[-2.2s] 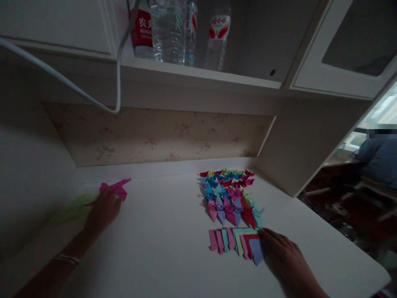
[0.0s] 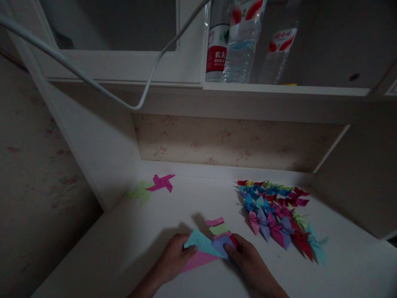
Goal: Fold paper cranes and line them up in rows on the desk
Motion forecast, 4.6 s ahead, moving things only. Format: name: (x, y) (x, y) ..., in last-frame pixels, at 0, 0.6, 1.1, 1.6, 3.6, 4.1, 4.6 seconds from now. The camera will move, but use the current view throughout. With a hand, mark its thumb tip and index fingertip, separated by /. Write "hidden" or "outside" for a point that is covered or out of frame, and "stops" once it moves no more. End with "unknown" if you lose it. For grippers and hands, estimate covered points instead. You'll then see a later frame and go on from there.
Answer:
teal and pink folded papers: (200, 249) (162, 193) (157, 189) (153, 192) (149, 188) stops
purple-topped stack of folded papers: (223, 238) (222, 236) (200, 222) (171, 197) hidden (164, 191) (164, 191)
pink, purple and blue paper cranes: (261, 219) (261, 219) (261, 219) (261, 219) (261, 219) (257, 221) (251, 215)
red, teal and green paper cranes: (308, 240) (308, 240) (308, 240) (308, 240) (308, 240) (302, 238) (298, 236)
magenta paper crane: (276, 230) (276, 230) (276, 230) (276, 230) (276, 230) (273, 228) (267, 225)
left hand: (196, 246)/(198, 247) (160, 190)/(159, 191) (152, 195)/(149, 195) (163, 205)/(160, 199) unknown
right hand: (227, 243)/(224, 245) (223, 225)/(219, 223) (201, 212)/(198, 212) (174, 187)/(172, 190) (348, 224)/(345, 223) (287, 207)/(284, 208) (278, 219)/(273, 212)

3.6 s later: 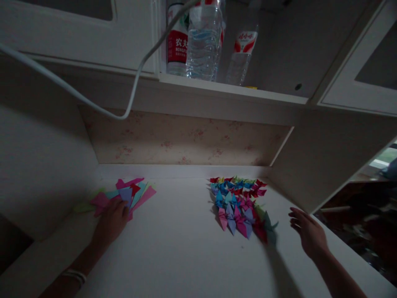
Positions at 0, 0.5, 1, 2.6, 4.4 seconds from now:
pink, purple and blue paper cranes: (229, 217) (226, 218) (221, 212) (105, 192) (111, 188)
red, teal and green paper cranes: (264, 226) (261, 227) (257, 226) (181, 209) (94, 201)
magenta paper crane: (241, 223) (239, 223) (234, 221) (202, 230) (202, 230)
right hand: (291, 210)/(289, 209) (249, 201)/(247, 201) (242, 213)/(238, 207) (179, 198)/(179, 194) (141, 173)/(142, 172)

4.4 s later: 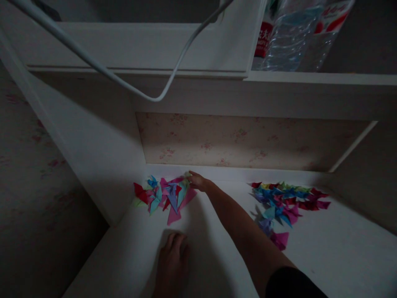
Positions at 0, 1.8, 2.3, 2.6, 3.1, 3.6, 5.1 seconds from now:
magenta paper crane: (280, 240) (282, 232) (243, 222) (196, 196) (177, 196) hidden hidden
bunch of blue and magenta paper cranes: (281, 211) hidden (273, 211) (269, 215) (237, 204) (170, 187) (170, 187)
teal and purple paper cranes: (267, 219) (267, 219) (261, 209) (257, 210) (247, 224) (247, 224) (188, 187)
left hand: (185, 244)/(187, 237) (281, 242)/(275, 227) (243, 228)/(240, 211) (195, 200)/(194, 188) (205, 241)/(203, 230) (190, 242)/(194, 235) (199, 245)/(202, 246)

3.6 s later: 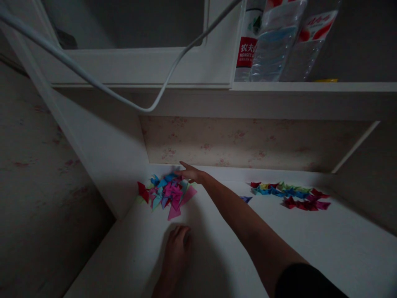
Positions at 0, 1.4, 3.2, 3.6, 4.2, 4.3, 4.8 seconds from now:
teal and purple paper cranes: (246, 199) (186, 186) (163, 215) stops
blue paper crane: (282, 192) (282, 192) hidden (259, 193) (211, 189) (190, 183) (169, 180)
dark red and blue paper cranes: (301, 204) (301, 204) hidden (275, 210) (275, 214) stops
left hand: (187, 236)/(191, 230) (195, 239)/(198, 240) stops
right hand: (174, 174)/(180, 163) (187, 193)/(187, 180) unknown

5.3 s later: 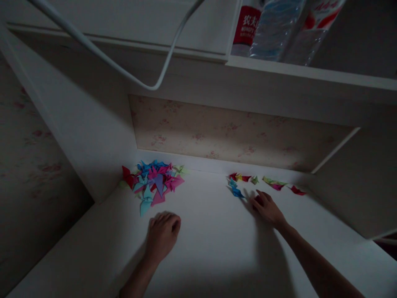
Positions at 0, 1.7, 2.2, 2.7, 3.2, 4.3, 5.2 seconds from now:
yellow, red and green paper cranes: (243, 178) (243, 178) (243, 178) (241, 176) (218, 176) (172, 168) (171, 167)

